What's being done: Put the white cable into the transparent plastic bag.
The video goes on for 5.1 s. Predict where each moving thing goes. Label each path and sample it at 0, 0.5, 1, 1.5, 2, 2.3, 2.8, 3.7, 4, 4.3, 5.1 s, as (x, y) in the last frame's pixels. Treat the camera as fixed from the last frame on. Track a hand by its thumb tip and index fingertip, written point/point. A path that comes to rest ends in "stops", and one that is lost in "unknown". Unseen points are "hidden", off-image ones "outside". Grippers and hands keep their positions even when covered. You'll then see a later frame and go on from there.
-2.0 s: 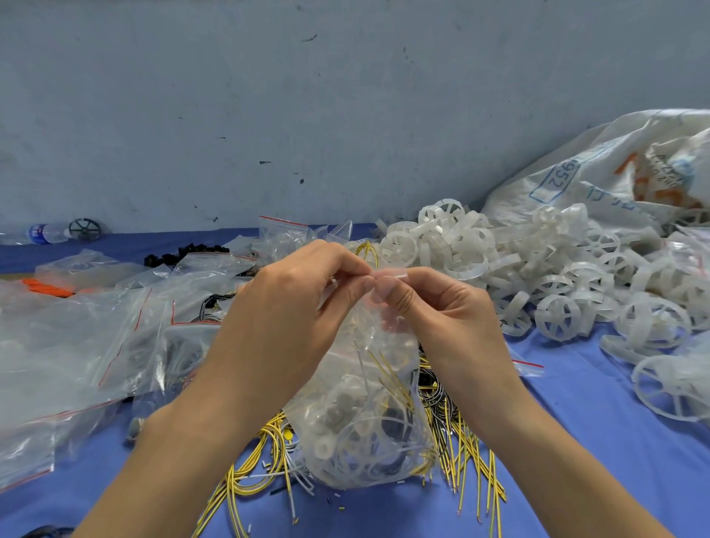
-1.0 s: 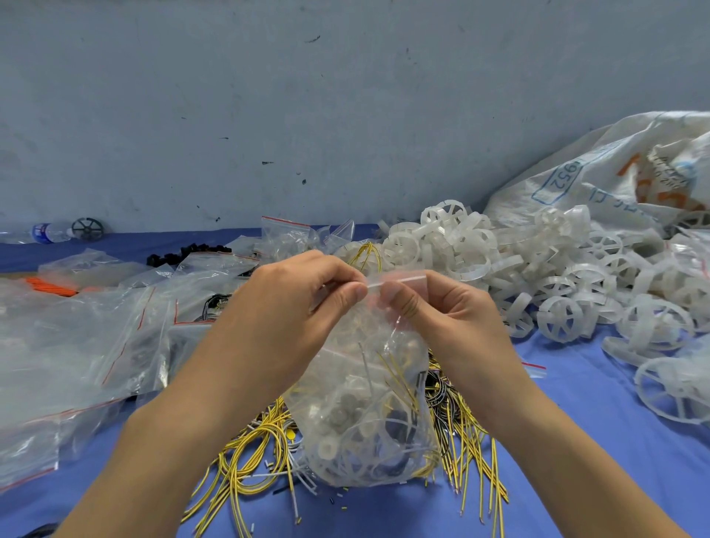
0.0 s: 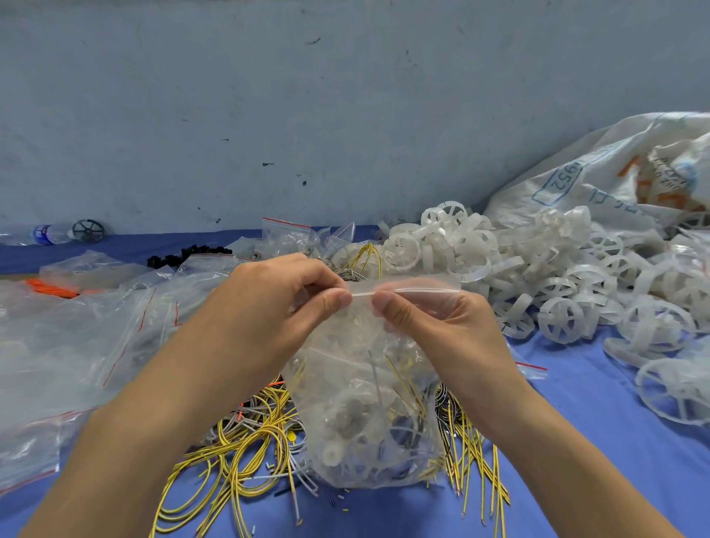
clear zip bag filled with plastic wheels and cables: (368, 388) (366, 391) (378, 388) (383, 386) (377, 393) (379, 393) (380, 383) (375, 387) (380, 388) (372, 378) (440, 367)
left hand: (353, 294)/(354, 299) (365, 293)/(363, 297) (346, 295)/(346, 300) (346, 294)/(347, 298) (359, 286)/(362, 290) (366, 272)/(375, 276) (315, 266)/(322, 271) (398, 293)/(398, 278) (394, 296)/(394, 295) (345, 295)/(346, 300) (331, 291)/(337, 281)
right hand: (382, 300)/(373, 295) (365, 304)/(369, 290) (389, 295)/(390, 295) (383, 290)/(381, 296) (362, 294)/(364, 299) (371, 286)/(373, 294) (393, 288)/(388, 288) (395, 288)/(388, 285) (394, 290)/(386, 286) (413, 284)/(406, 277) (462, 271)/(446, 267)

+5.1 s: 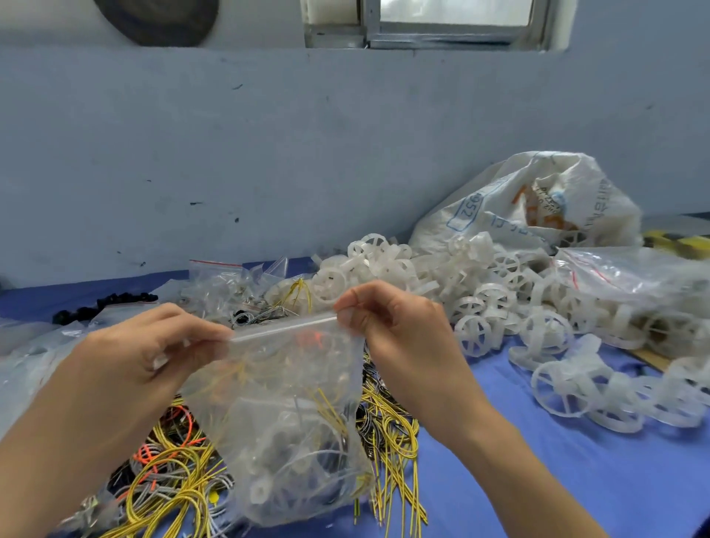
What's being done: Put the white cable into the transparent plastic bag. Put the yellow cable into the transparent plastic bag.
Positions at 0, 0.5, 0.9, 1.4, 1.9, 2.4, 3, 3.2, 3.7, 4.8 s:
clear zip bag filled with plastic wheels and cables: (286, 422) (644, 296) outside (682, 278) (641, 275) hidden hidden hidden hidden hidden
clear zip bag with red seal line: outside outside outside outside outside outside outside outside outside (217, 313)
left hand: (222, 348)/(233, 335) (530, 213)/(548, 218) (706, 109)/(699, 117) (571, 268)/(584, 258) (518, 293)/(530, 282) (120, 361)/(132, 355) outside/(8, 419) outside outside (245, 358)/(236, 376)
right hand: (350, 313)/(332, 312) (688, 195)/(683, 198) outside (609, 315)/(598, 308) (532, 294)/(529, 305) (193, 344)/(202, 349) (125, 375)/(142, 374) (84, 376)/(95, 362) (43, 396)/(44, 382) (247, 312)/(242, 327)

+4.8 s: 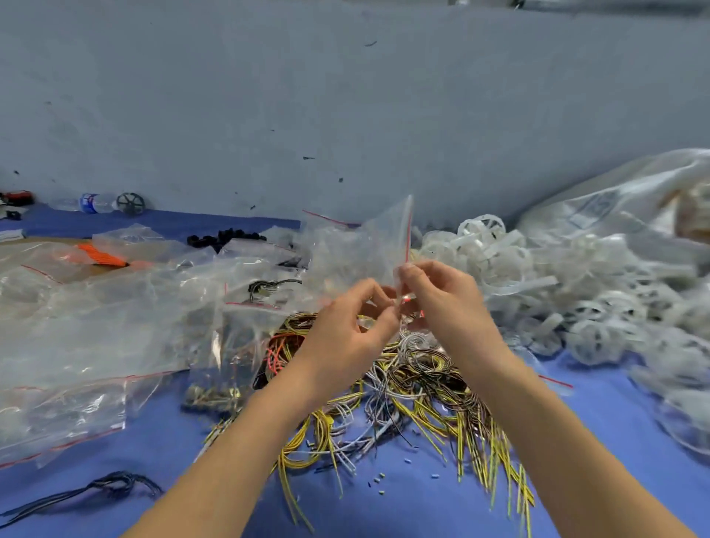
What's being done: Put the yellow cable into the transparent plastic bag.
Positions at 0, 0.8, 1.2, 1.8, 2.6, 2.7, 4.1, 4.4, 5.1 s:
clear zip bag with red seal line: (355, 261) (434, 303) (428, 265) (476, 360) (495, 341) (501, 343) (493, 416) (496, 420) (499, 422)
looped yellow cable bundle: (239, 448) (239, 448) (239, 448) (239, 448) (239, 448) (239, 448) (239, 448) (261, 439) (274, 408)
left hand: (401, 306)/(392, 321) (406, 345)/(402, 357) (413, 308)/(435, 313) (393, 364)/(398, 360) (428, 371)/(401, 386) (426, 373)/(402, 391) (338, 364)/(328, 363) (341, 365)/(334, 369) (301, 384)/(300, 389)
right hand: (402, 264)/(393, 278) (435, 306)/(427, 325) (399, 323)/(416, 332) (408, 354)/(426, 363) (456, 330)/(449, 323) (450, 330)/(445, 326) (411, 356)/(417, 352) (419, 355)/(422, 353) (395, 356)/(396, 355)

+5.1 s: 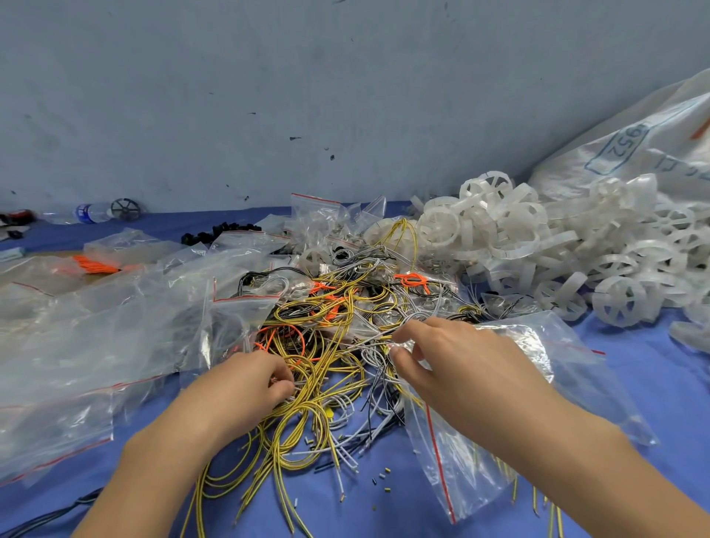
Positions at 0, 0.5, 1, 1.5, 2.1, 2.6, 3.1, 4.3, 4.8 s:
clear zip bag with red seal line: (510, 410) (514, 413) (517, 413) (517, 413) (517, 413) (517, 413) (517, 413) (481, 391) (479, 421)
looped yellow cable bundle: (272, 405) (284, 400) (333, 322) (362, 319) (357, 303) (371, 276) (368, 304) (509, 383) (519, 399)
left hand: (296, 377)/(297, 382) (312, 385)/(300, 390) (334, 319)/(352, 316) (343, 318)/(358, 324) (308, 287)/(336, 305) (353, 303)/(379, 320) (346, 335)/(363, 332) (417, 394)/(440, 398) unknown
right hand: (388, 339)/(392, 337) (390, 340)/(395, 339) (361, 333)/(357, 284) (387, 318)/(382, 314) (400, 309)/(395, 324) (370, 318)/(357, 319) (389, 349)/(410, 350) (375, 342)/(363, 336) (371, 374)/(346, 373)

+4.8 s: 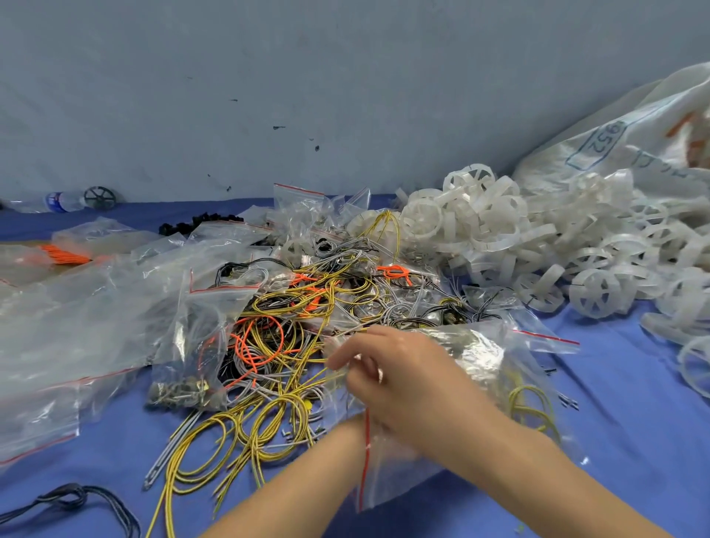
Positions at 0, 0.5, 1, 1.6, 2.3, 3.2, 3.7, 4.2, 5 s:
clear zip bag with red seal line: (455, 410) (455, 400) (434, 409) (434, 409) (434, 409) (434, 409) (434, 409) (434, 409) (446, 401)
looped yellow cable bundle: (494, 388) (503, 404) (494, 423) (494, 423) (494, 423) (494, 423) (494, 423) (494, 423) (484, 413)
knotted orange cable bundle: (394, 273) (394, 273) (394, 273) (424, 234) (404, 304) (373, 303) (380, 309) (329, 324) hidden
right hand: (348, 365)/(322, 364) (396, 347)/(374, 349) (432, 289)/(412, 287) (512, 259)/(494, 246) (406, 293)/(386, 291) (378, 327)/(369, 326) (382, 325)/(376, 320) (357, 345)/(344, 340) (349, 378)/(343, 385)

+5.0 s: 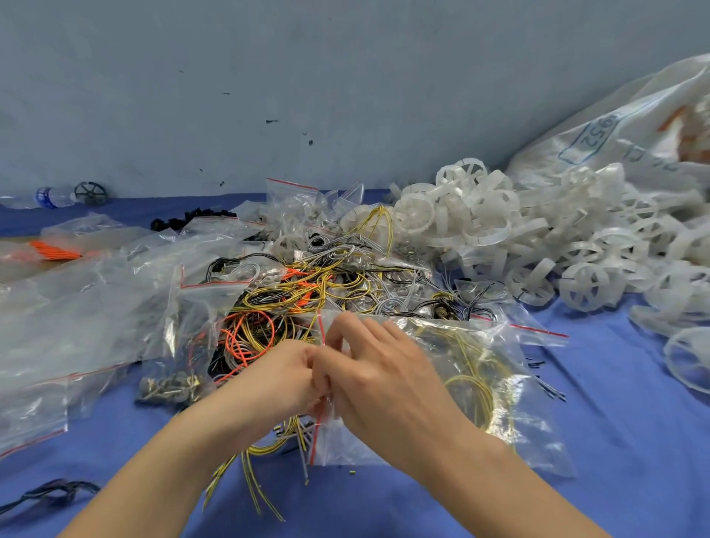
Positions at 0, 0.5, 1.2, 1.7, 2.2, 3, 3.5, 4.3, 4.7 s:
clear zip bag with red seal line: (433, 394) (439, 412) (415, 413) (419, 415) stops
looped yellow cable bundle: (468, 405) (494, 414) (483, 415) (477, 415) hidden hidden hidden hidden (448, 451)
white cable bundle: (163, 439) (163, 439) (163, 439) (163, 439) (163, 439) (163, 439) (199, 394) (258, 351) (261, 325)
right hand: (335, 372)/(330, 379) (330, 379)/(324, 389) (360, 344)/(330, 334) (338, 405)/(288, 395) (333, 410)/(301, 410) (332, 400)/(293, 382) (344, 386)/(305, 371) (291, 355)/(287, 328) (300, 346)/(285, 357)

